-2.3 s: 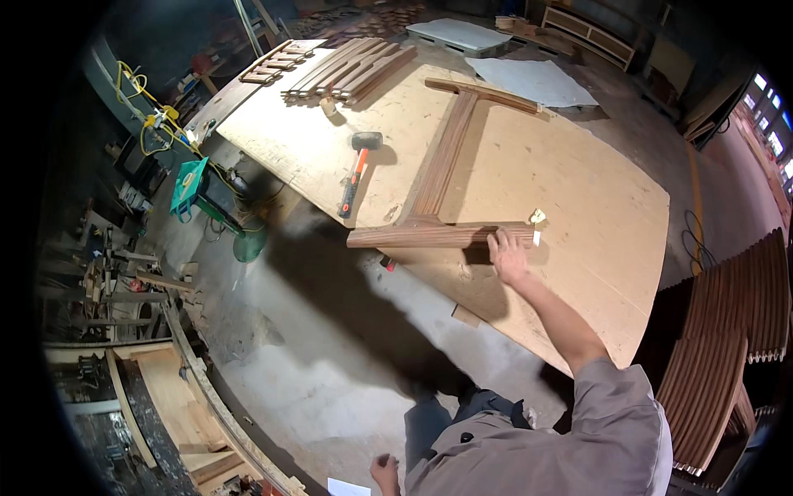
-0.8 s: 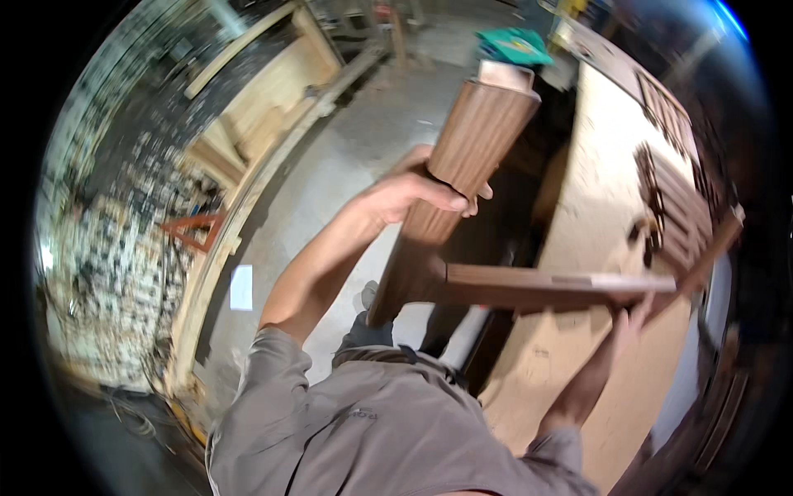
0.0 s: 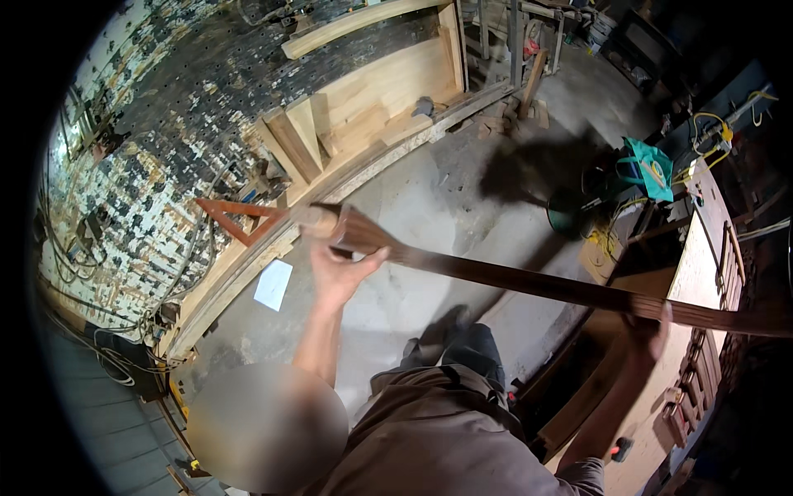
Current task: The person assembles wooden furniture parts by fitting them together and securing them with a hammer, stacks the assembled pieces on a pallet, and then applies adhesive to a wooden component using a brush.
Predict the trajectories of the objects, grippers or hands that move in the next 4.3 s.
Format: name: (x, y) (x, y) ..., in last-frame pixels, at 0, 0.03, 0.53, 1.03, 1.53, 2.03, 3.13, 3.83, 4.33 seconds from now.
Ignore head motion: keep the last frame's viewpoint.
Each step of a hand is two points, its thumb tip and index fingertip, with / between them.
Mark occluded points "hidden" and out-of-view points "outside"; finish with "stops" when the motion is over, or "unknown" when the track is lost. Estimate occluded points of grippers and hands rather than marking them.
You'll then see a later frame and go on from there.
H-shaped dark wooden frame: (527, 280) (519, 258) (455, 118) (394, 80) (389, 84) (392, 91) (380, 105) (371, 91) (371, 91)
left hand: (386, 250)/(360, 216) (381, 241)/(355, 209) (354, 138)/(332, 129) (325, 111)/(307, 108) (309, 126)/(296, 122) (301, 126)/(286, 122) (412, 200)/(404, 213) (392, 247)/(390, 259) (393, 324)/(389, 325)
right hand: (668, 307)/(659, 294) (658, 291)/(646, 279) (539, 138)/(529, 140) (476, 88)/(468, 92) (437, 90)/(436, 96) (414, 98)/(416, 106) (423, 81)/(427, 97) (417, 142)/(417, 140) (323, 202)/(323, 200)

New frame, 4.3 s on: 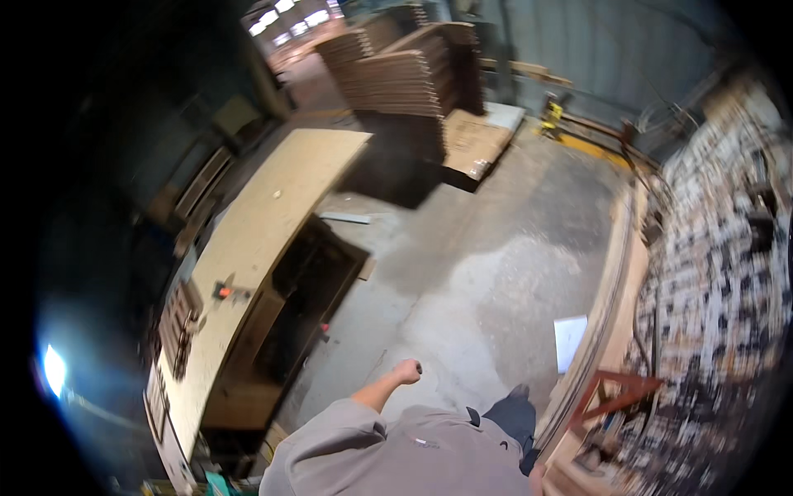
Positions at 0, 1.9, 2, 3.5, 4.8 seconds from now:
left hand: (413, 374)/(419, 371) (726, 62)/(730, 61) (711, 49)/(714, 47) (709, 39)/(710, 33) (708, 37)/(710, 32)
right hand: (534, 452)/(535, 453) (591, 237)/(588, 240) (586, 233)/(582, 231) (587, 181)/(583, 183) (584, 172)/(580, 171)

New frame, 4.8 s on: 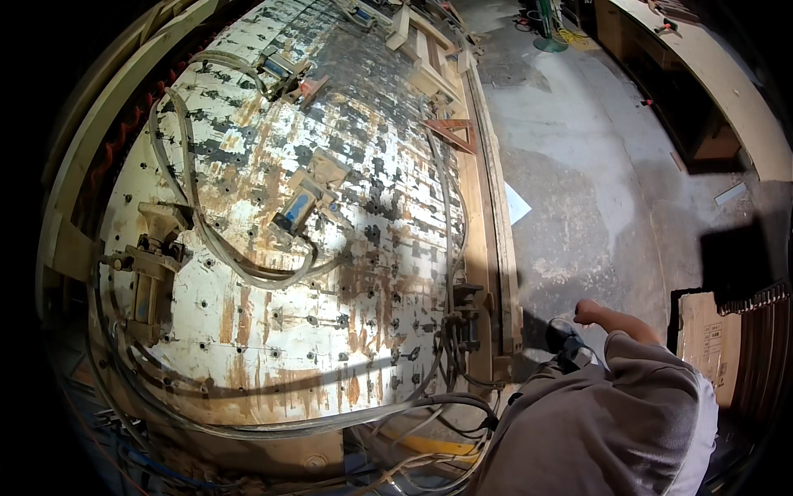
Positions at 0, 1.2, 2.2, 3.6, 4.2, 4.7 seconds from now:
left hand: outside outside (332, 491)/(315, 490) (533, 143)/(533, 145) (572, 84)/(572, 86) (582, 65)/(583, 68)
right hand: (576, 319)/(581, 321) (573, 322)/(576, 323) (618, 325)/(620, 317) (654, 186)/(656, 193) (633, 126)/(632, 131) (615, 148)/(615, 155)

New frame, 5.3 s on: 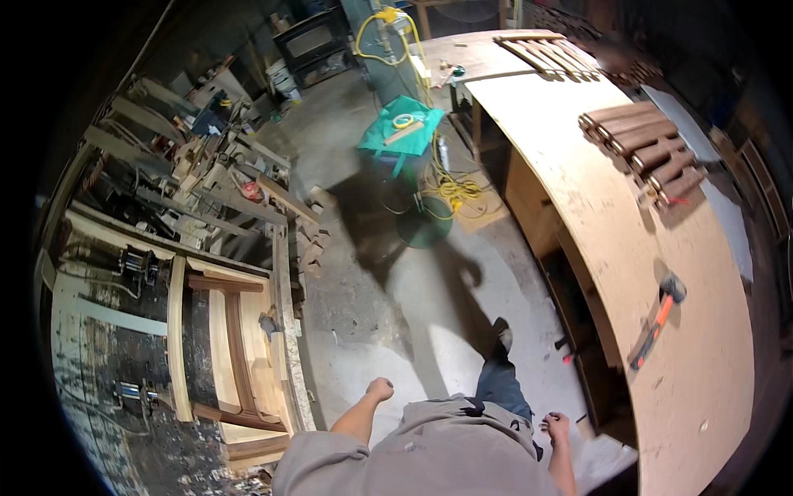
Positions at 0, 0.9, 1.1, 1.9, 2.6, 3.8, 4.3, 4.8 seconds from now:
green and black tape measure: (457, 71) (457, 71) (472, 82) (582, 190) (572, 495) hidden hidden hidden
left hand: (390, 389)/(393, 385) (466, 103)/(468, 107) (475, 89)/(477, 95) (573, 158)/(565, 160) (594, 484)/(588, 474) unknown
right hand: (545, 416)/(548, 412) (536, 349)/(538, 349) (495, 349)/(492, 353) (554, 278)/(544, 271) (549, 468)/(561, 467) unknown

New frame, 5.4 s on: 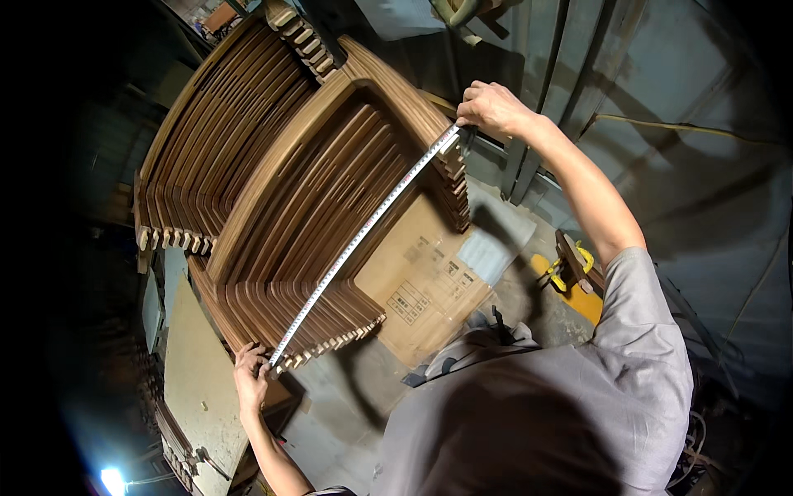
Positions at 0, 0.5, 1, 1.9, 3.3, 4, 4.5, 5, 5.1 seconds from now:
green and black tape measure: (365, 231) (357, 250) (347, 251) (348, 255) (361, 232) stops
left hand: (266, 368)/(265, 365) (269, 359)/(269, 352) (268, 358)/(273, 346) (275, 363)/(276, 349) (264, 373)/(262, 372) stops
right hand: (462, 123)/(467, 115) (466, 117)/(462, 112) (473, 105)/(477, 100) (474, 111)/(476, 106) (454, 128)/(460, 122) stops

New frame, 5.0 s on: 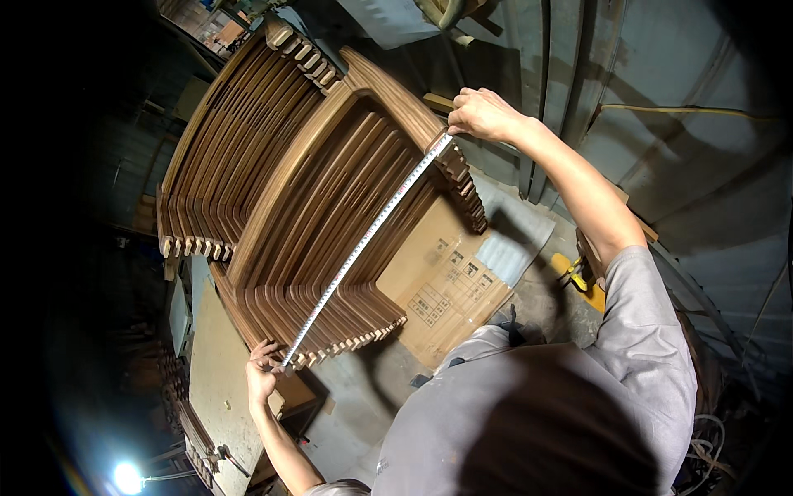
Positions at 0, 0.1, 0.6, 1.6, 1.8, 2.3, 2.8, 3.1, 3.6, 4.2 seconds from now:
green and black tape measure: (365, 239) (366, 238) (367, 238) (367, 237) (369, 239) (424, 323) (416, 448) (391, 475) (327, 495) outside
right hand: (453, 131)/(462, 123) (453, 131)/(462, 123) (456, 130)/(462, 122) (456, 129)/(464, 122) (457, 133)/(464, 124) (514, 248)/(516, 237) (427, 450)/(417, 442) (402, 478)/(397, 471) outside outside

